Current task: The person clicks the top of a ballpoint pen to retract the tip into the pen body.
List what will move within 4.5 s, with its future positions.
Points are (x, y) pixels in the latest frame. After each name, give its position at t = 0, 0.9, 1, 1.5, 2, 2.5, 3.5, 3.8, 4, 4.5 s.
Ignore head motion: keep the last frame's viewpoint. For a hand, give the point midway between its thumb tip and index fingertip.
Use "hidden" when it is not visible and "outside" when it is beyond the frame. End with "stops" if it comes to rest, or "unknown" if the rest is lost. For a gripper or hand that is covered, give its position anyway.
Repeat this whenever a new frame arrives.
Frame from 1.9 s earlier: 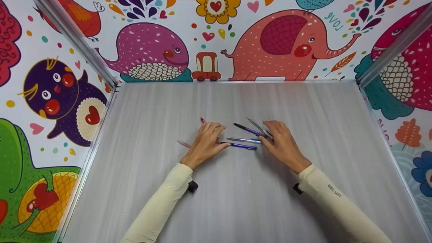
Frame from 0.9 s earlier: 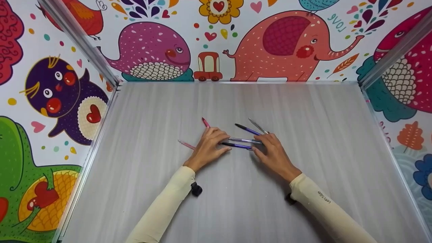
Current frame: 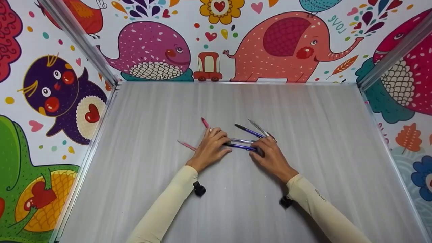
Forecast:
dark blue pen with black grip: (239, 146) (240, 147) (241, 147) (247, 147) (252, 149) (254, 152) stops
left hand: (231, 148) (232, 148) (232, 148) (236, 151) (245, 155) (251, 160) (255, 164) stops
right hand: (251, 153) (250, 154) (251, 154) (258, 151) (263, 148) (260, 142) (257, 143) (253, 144) stops

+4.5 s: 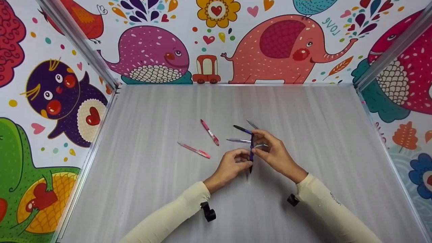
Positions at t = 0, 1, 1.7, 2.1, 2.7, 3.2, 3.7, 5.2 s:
dark blue pen with black grip: (252, 154) (254, 154) (256, 153) (254, 150) (251, 152) (254, 152) (257, 153) (267, 159)
left hand: (252, 163) (254, 163) (253, 162) (248, 159) (243, 157) (242, 155) (244, 154) (255, 159)
right hand: (251, 144) (253, 144) (258, 142) (260, 142) (262, 151) (264, 155) (264, 159) (273, 164)

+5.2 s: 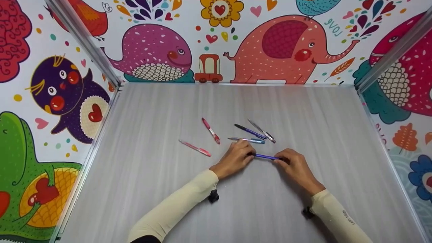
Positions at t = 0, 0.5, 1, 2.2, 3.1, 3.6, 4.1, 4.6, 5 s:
left hand: (255, 158) (255, 156) (251, 155) (242, 147) (244, 144) stops
right hand: (274, 163) (282, 162) (282, 162) (270, 152) (259, 147) stops

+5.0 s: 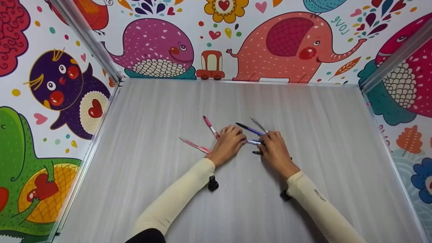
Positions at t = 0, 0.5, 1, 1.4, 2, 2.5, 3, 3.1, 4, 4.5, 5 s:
clear light blue pen: (251, 142) (252, 143) (255, 146) (255, 149) (256, 150) (256, 151) (256, 151) (256, 152) (257, 154) stops
left hand: (247, 143) (247, 146) (250, 150) (250, 153) (251, 157) (254, 159) stops

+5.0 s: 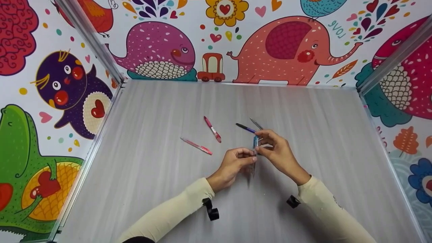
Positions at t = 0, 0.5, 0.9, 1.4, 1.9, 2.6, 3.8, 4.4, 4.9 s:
clear light blue pen: (255, 155) (256, 156) (255, 155) (254, 151) (254, 152) (257, 160) (260, 165) stops
left hand: (256, 160) (257, 161) (257, 161) (254, 160) (251, 160) (249, 164) (252, 168) stops
right hand: (255, 145) (255, 146) (256, 146) (258, 145) (260, 149) (262, 163) (269, 170) stops

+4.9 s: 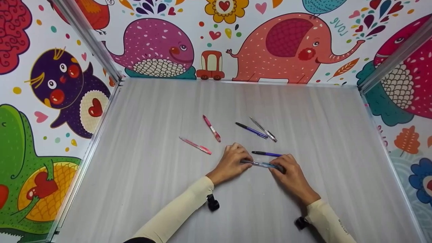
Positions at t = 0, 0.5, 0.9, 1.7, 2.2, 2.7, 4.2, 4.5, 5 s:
left hand: (252, 166) (252, 166) (252, 166) (252, 166) (252, 165) (252, 165) (248, 157) (245, 149) (246, 140)
right hand: (270, 171) (270, 170) (270, 170) (270, 170) (271, 170) (270, 170) (275, 166) (276, 159) (272, 151)

